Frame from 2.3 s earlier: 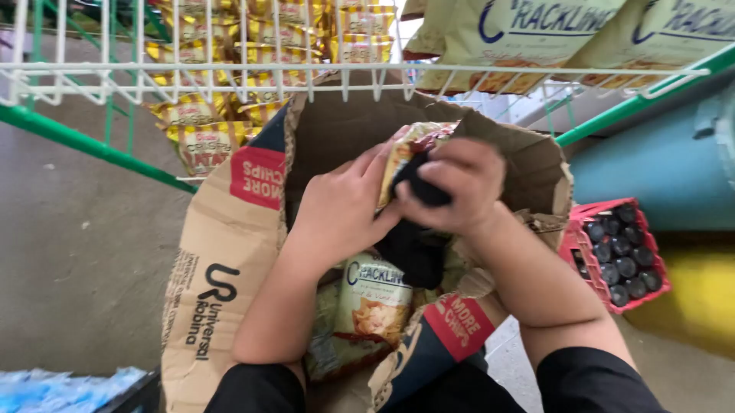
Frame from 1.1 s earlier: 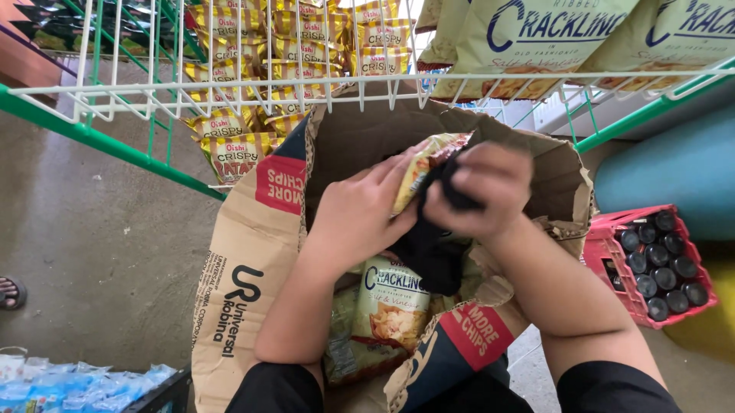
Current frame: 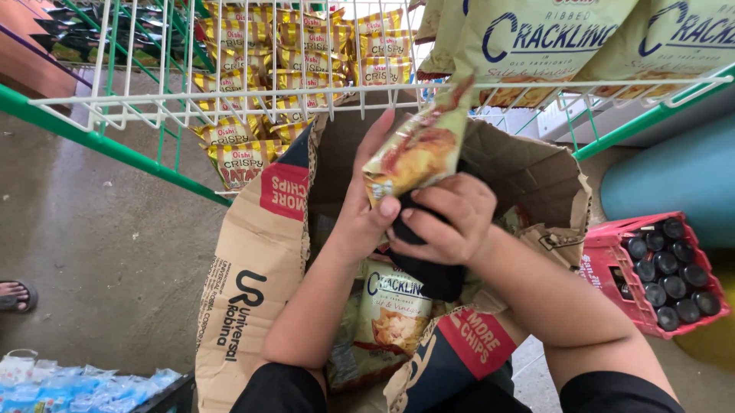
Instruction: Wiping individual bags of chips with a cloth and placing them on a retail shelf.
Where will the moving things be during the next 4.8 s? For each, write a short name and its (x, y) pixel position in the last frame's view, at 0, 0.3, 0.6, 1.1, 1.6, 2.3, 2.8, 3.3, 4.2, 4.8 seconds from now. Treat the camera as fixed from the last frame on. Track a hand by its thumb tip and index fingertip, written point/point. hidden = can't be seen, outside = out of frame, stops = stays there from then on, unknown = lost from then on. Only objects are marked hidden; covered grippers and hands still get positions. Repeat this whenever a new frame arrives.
pale green Cracklings chip bag: (419, 155) (425, 170) (424, 166) (408, 174) (379, 163) (346, 161) (327, 161) (370, 169) (397, 193) (396, 170)
black cloth: (427, 250) (452, 224) (437, 240) (423, 250) (425, 227) (408, 252) (432, 208) (448, 221) (441, 289) (441, 289)
left hand: (395, 205)/(385, 110) (409, 225)/(409, 131) (412, 241)/(419, 155) (382, 234)/(388, 139) (328, 205)/(346, 146) (281, 208)/(297, 146) (258, 210)/(271, 149) (295, 192)/(334, 140) (314, 151)/(324, 106) (398, 214)/(352, 117)
right hand: (387, 225)/(406, 213) (486, 137)/(514, 122) (454, 189)/(471, 171) (443, 192)/(451, 195) (414, 216)/(416, 223) (378, 245)/(381, 251) (490, 117)/(500, 107) (476, 146)/(480, 140) (456, 222)/(495, 183) (438, 148)/(438, 139)

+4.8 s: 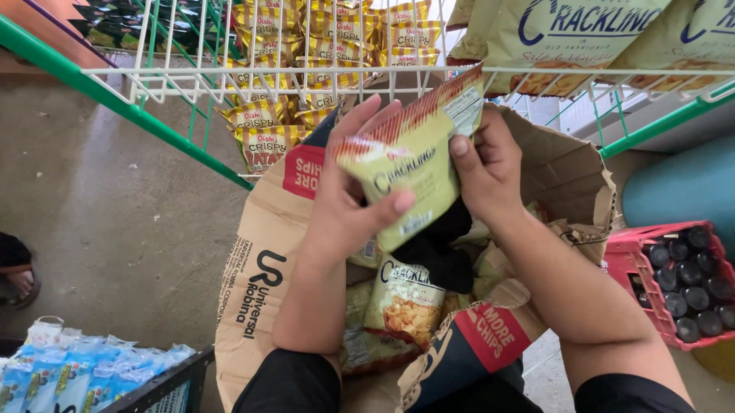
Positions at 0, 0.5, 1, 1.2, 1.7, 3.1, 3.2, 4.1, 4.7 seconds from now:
pale green Cracklings chip bag: (413, 161) (370, 150) (380, 130) (409, 133) (472, 132) (454, 171) (451, 168) (445, 174) (454, 156)
black cloth: (442, 247) (436, 237) (429, 211) (488, 179) (453, 211) (487, 193) (480, 198) (467, 204) (443, 223)
left hand: (413, 203)/(373, 104) (350, 168)/(340, 114) (363, 148)/(346, 97) (394, 161)/(388, 108) (463, 192)/(460, 140) (486, 220)/(468, 145) (463, 214)/(460, 146) (427, 207)/(460, 140) (393, 217)/(451, 143)
right hand: (456, 141)/(457, 132) (393, 243)/(391, 192) (486, 208)/(487, 188) (582, 159)/(599, 154) (442, 219)/(457, 192) (498, 180)/(516, 130) (515, 178)/(520, 134) (450, 195)/(483, 136) (417, 241)/(428, 198)

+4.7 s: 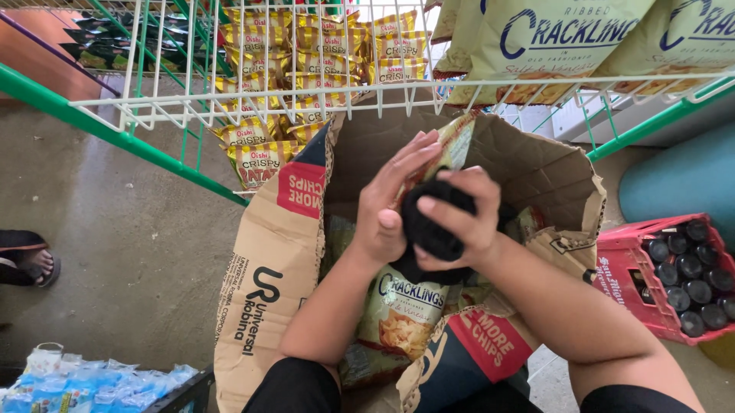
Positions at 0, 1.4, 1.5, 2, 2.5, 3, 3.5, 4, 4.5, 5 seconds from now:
pale green Cracklings chip bag: (442, 161) (428, 163) (433, 160) (426, 160) (420, 166) (419, 179) (433, 187) (416, 202) (415, 198) (404, 197)
black cloth: (436, 227) (440, 215) (433, 227) (429, 231) (439, 220) (453, 208) (469, 201) (457, 212) stops
left hand: (383, 224)/(439, 147) (369, 225)/(432, 145) (369, 222)/(432, 147) (366, 227)/(425, 149) (356, 229)/(421, 149) (365, 228)/(428, 152) (379, 247)/(441, 160) (394, 184)/(457, 134) (373, 178)/(427, 132) (352, 169)/(418, 140)
right hand: (413, 246)/(421, 202) (414, 225)/(426, 177) (408, 247)/(409, 207) (408, 257)/(407, 207) (416, 234)/(418, 186) (436, 214)/(449, 152) (471, 191)/(489, 118) (455, 194)/(476, 120) (445, 182)/(456, 135) (435, 209)/(445, 157)

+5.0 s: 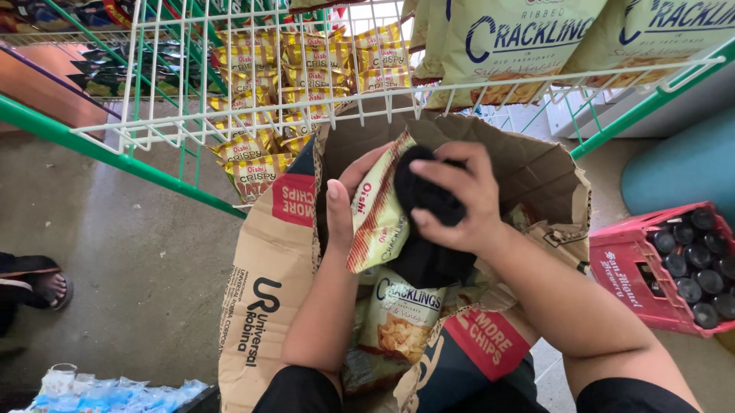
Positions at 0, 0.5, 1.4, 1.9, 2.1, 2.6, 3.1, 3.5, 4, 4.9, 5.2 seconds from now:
pale green Cracklings chip bag: (381, 206) (368, 205) (366, 199) (361, 197) (364, 193) (361, 189) (357, 184) (362, 198) (407, 164) (351, 154) (342, 150)
black cloth: (431, 218) (433, 219) (413, 224) (413, 229) (402, 241) (401, 242) (397, 245) (423, 231) (439, 220) (402, 233) (387, 245)
left hand: (327, 183)/(392, 149) (305, 186)/(349, 142) (303, 170)/(368, 135) (296, 168)/(360, 138) (297, 164)/(350, 124) (299, 155)/(357, 129) (296, 157)/(344, 133) (309, 263)/(315, 116) (352, 261)/(390, 152) (308, 192)/(322, 150) (285, 189)/(299, 152)
right hand: (412, 216)/(417, 165) (431, 183)/(431, 132) (398, 231)/(405, 183) (396, 240)/(397, 202) (379, 258)/(373, 228) (379, 257)/(373, 226) (374, 257)/(365, 227) (411, 230)/(429, 171) (450, 176)/(465, 129) (387, 236)/(387, 203) (372, 265)/(363, 237)

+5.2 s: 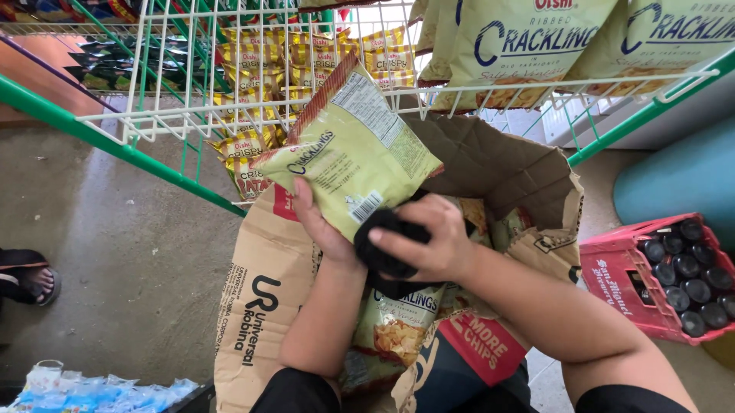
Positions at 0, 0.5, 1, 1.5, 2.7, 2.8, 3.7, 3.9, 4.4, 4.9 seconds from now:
pale green Cracklings chip bag: (350, 151) (346, 153) (342, 155) (341, 156) (344, 157) (341, 158) (339, 157) (337, 158) (341, 158) (344, 158)
black cloth: (393, 247) (387, 252) (383, 261) (388, 253) (408, 240) (414, 230) (416, 230) (403, 242) (404, 242) (412, 236)
left hand: (293, 187)/(308, 151) (282, 190)/(300, 153) (277, 192)/(302, 153) (275, 196)/(299, 157) (278, 200)/(311, 155) (277, 199)/(310, 154) (274, 198)/(312, 153) (274, 197)/(305, 154) (273, 196)/(309, 155) (295, 194)/(319, 156)
right hand: (377, 266)/(370, 238) (377, 273)/(368, 249) (372, 271)/(359, 262) (384, 273)/(367, 250) (392, 252)/(382, 225) (400, 231)/(397, 202) (402, 235)/(396, 200) (387, 257)/(378, 221) (388, 258)/(381, 220) (394, 237)/(400, 197)

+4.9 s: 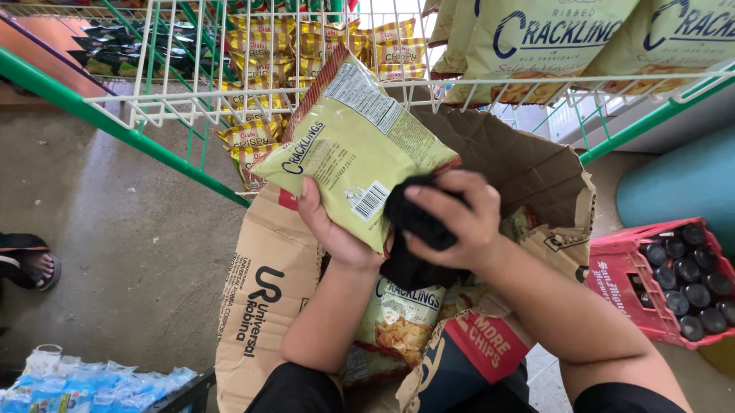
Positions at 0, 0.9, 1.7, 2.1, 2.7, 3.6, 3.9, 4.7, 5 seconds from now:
pale green Cracklings chip bag: (354, 149) (376, 161) (386, 171) (407, 175) (406, 167) (356, 162) (347, 161) (344, 160) (341, 160)
black cloth: (420, 229) (419, 236) (433, 232) (452, 221) (441, 229) (434, 229) (448, 211) (449, 209) (442, 211)
left hand: (304, 184)/(328, 147) (365, 224)/(394, 175) (370, 225)/(394, 181) (420, 230)/(419, 155) (403, 229)/(390, 147) (355, 234)/(337, 167) (349, 228)/(318, 162) (336, 214)/(321, 160) (311, 238)/(298, 193)
right hand: (402, 230)/(410, 189) (408, 254)/(407, 211) (412, 245)/(421, 206) (435, 214)/(461, 165) (418, 243)/(437, 194) (414, 240)/(429, 201) (437, 192)/(465, 147) (433, 196)/(469, 151) (425, 210)/(456, 163)

